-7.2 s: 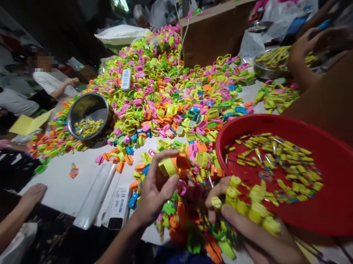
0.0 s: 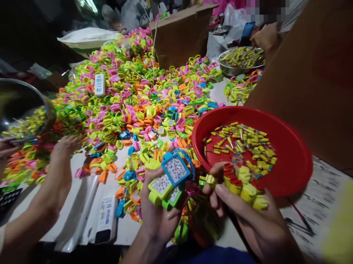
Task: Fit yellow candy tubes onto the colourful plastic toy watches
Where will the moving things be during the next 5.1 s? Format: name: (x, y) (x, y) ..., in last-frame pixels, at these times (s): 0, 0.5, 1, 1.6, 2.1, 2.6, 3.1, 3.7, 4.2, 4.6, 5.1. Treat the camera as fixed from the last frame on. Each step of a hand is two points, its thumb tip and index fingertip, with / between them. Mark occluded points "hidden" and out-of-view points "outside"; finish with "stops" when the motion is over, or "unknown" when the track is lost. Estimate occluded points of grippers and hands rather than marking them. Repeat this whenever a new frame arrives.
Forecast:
bunch of yellow candy tubes: (243, 186) (254, 187) (243, 193) (250, 199) (248, 199) (274, 184) (218, 150) (225, 166) (216, 152) (230, 176) (236, 181)
blue toy watch: (177, 168) (204, 198) (197, 200) (204, 207) (205, 209) (220, 194) (190, 147) (196, 151) (174, 168) (177, 166) (183, 181)
yellow toy watch: (161, 188) (179, 217) (183, 227) (182, 228) (183, 227) (184, 217) hidden hidden hidden (165, 190) hidden
green toy watch: (173, 197) (186, 232) hidden hidden hidden (203, 228) hidden hidden hidden hidden (128, 186)
left hand: (167, 169)/(175, 158) (188, 181)/(191, 171) (192, 194)/(194, 190) (205, 201)/(207, 195) (206, 206)/(209, 197) (195, 193)/(207, 202) outside outside/(245, 255) (175, 174)/(172, 168) (180, 176)/(170, 167) (168, 189)/(175, 174)
right hand: (212, 180)/(206, 175) (218, 185)/(226, 178) (213, 195)/(221, 195) (220, 208)/(227, 200) (220, 214)/(215, 197) (232, 187)/(248, 180) (200, 151)/(207, 147) (208, 167)/(206, 157) (196, 154)/(199, 151) (211, 174)/(215, 189) (206, 199)/(203, 175)

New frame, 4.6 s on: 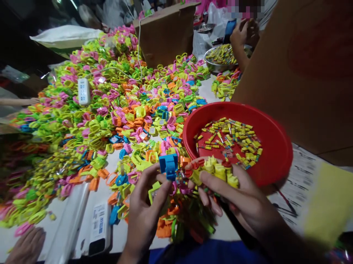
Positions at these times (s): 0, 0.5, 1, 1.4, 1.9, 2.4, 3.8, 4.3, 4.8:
bunch of yellow candy tubes: (216, 172) (221, 176) (214, 178) (214, 186) (227, 200) (225, 198) (244, 200) (249, 201) (255, 209)
blue toy watch: (169, 166) (175, 181) (179, 181) (183, 186) (198, 200) (222, 186) stops
yellow toy watch: (155, 192) hidden hidden hidden hidden (166, 186) (201, 180) (205, 184) (218, 192)
green toy watch: hidden (114, 193) (115, 194) (126, 190) (149, 190) hidden (162, 188) (181, 191) (196, 194)
left hand: (169, 176)/(161, 168) (159, 191)/(163, 175) (159, 194)/(165, 176) (164, 199)/(170, 181) (181, 203)/(188, 186) (158, 189)/(167, 174) (190, 201)/(205, 181) (207, 208)/(224, 191) (222, 221)/(238, 203)
right hand: (196, 172)/(204, 185) (193, 198)/(191, 174) (191, 186)/(188, 178) (195, 189)/(194, 184) (207, 201)/(210, 196) (217, 193)/(214, 185) (216, 196)/(215, 193) (225, 203)/(223, 191) (232, 208)/(236, 201)

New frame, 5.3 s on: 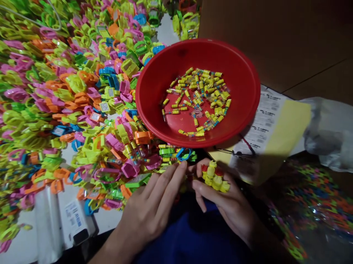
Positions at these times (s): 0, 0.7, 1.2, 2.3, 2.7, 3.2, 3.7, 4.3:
bunch of yellow candy tubes: (215, 178) (214, 177) (209, 178) (252, 131) (235, 155) (210, 174) (214, 183) (176, 172)
green toy watch: (138, 180) (139, 180) (140, 179) (134, 166) (147, 175) (152, 166) (151, 165) (150, 162)
red-armed eyeglasses: (240, 150) (240, 150) (240, 150) (246, 121) (270, 117) stops
black smartphone: (210, 175) (210, 175) (210, 175) (210, 175) (210, 175) (209, 159) (240, 154) (240, 154)
left hand: (171, 188)/(183, 165) (172, 188)/(186, 167) (174, 189)/(186, 169) (155, 163)/(178, 143) (171, 180)/(189, 166) (170, 170)/(185, 163) (183, 221)/(209, 219) (119, 184)/(123, 173)
right hand: (192, 178)/(197, 177) (192, 176)/(190, 170) (189, 179)/(189, 164) (254, 133)/(256, 126) (243, 155)/(238, 145) (223, 179)/(214, 163) (195, 187)/(188, 170) (159, 161)/(153, 154)

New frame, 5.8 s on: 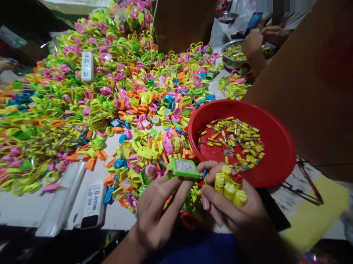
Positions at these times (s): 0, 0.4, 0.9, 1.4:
bunch of yellow candy tubes: (230, 186) (213, 182) (195, 174) (194, 182)
green toy watch: (184, 169) (176, 172) (140, 162) (141, 182)
left hand: (175, 194)/(191, 181) (167, 196)/(180, 184) (135, 177)/(142, 169) (134, 171)/(137, 162)
right hand: (199, 183)/(206, 182) (184, 180)/(197, 181) (173, 169)/(180, 172) (169, 179)/(170, 165)

